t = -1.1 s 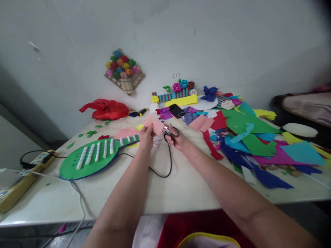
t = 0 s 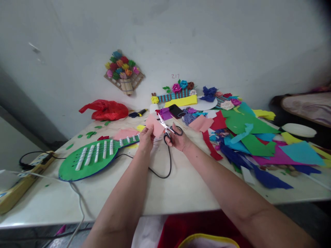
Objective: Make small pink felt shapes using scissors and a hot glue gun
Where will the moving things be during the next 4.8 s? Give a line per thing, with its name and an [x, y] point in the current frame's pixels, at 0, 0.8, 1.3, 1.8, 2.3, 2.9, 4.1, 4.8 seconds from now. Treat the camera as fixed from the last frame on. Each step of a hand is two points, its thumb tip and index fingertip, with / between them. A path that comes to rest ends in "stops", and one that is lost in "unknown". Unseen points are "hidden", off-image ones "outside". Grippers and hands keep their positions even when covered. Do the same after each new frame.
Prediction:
black-handled scissors: [169, 130] [170, 131] [169, 131] [167, 134] [167, 133] [168, 134] [170, 131] [179, 125]
right hand: [172, 121]/[167, 134] [169, 124]/[164, 130] [167, 127]/[161, 126] [166, 129]/[160, 127] [168, 127]/[163, 132] [167, 128]/[161, 127] [168, 125]/[162, 128] [174, 123]/[173, 125]

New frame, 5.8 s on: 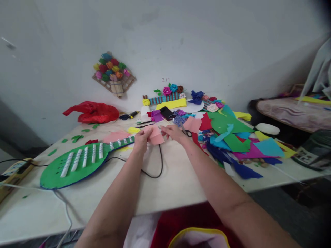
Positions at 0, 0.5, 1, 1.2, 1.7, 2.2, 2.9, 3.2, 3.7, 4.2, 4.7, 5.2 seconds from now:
pink felt piece: [154, 134] [152, 136] [142, 133] [141, 133] [140, 132] [145, 134] [154, 140] stops
pink felt offcut: hidden [167, 128] [189, 126] stops
left hand: [152, 129]/[152, 131] [147, 128]/[146, 133] [138, 126]/[137, 127] [137, 126]/[137, 129] [134, 125]/[133, 125] [143, 128]/[143, 129] [155, 132]/[155, 132] [155, 133]/[155, 134] [156, 133]/[158, 133] [154, 132]/[153, 135] [154, 132]/[152, 134] [155, 132]/[154, 131]
right hand: [161, 127]/[164, 134] [171, 124]/[171, 128] [190, 124]/[196, 123] [179, 124]/[180, 123] [147, 148]/[148, 146] [160, 130]/[160, 131] [159, 128]/[161, 127] [159, 129]/[160, 129] stops

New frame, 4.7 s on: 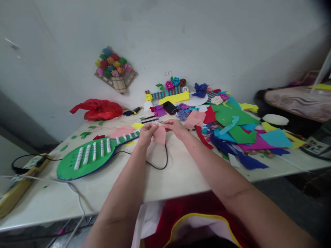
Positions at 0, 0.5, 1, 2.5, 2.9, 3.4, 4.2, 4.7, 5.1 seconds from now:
right hand: [162, 125]/[162, 124] [162, 125]/[163, 125] [163, 121]/[163, 125] [161, 124]/[164, 127] [163, 121]/[164, 126] [162, 122]/[166, 128] stops

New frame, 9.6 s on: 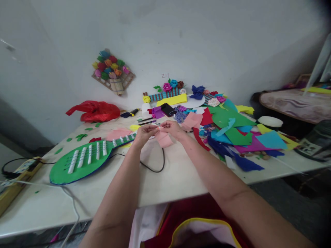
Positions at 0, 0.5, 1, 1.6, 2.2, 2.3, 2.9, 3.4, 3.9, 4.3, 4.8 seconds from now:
left hand: [159, 131]/[158, 127] [159, 130]/[157, 127] [160, 130]/[157, 128] [159, 130]/[157, 128] [153, 124]/[156, 126] [152, 123]/[156, 127] [159, 129]/[157, 135] [160, 130]/[157, 135] stops

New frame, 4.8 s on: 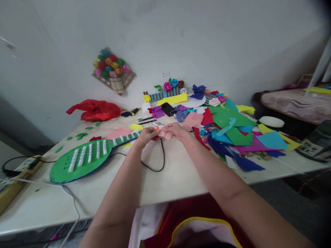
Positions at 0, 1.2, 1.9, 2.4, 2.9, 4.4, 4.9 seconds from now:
pink felt piece: [165, 134] [162, 128] [143, 127] [143, 127] [144, 126] [146, 128] [147, 128]
white hot glue gun: hidden hidden [160, 129] [160, 127] [162, 120] [168, 122] [167, 124]
left hand: [162, 130]/[159, 134] [157, 126]/[154, 129] [143, 124]/[143, 128] [143, 124]/[143, 128] [144, 124]/[143, 127] [146, 125]/[146, 127] [146, 125]/[146, 127]

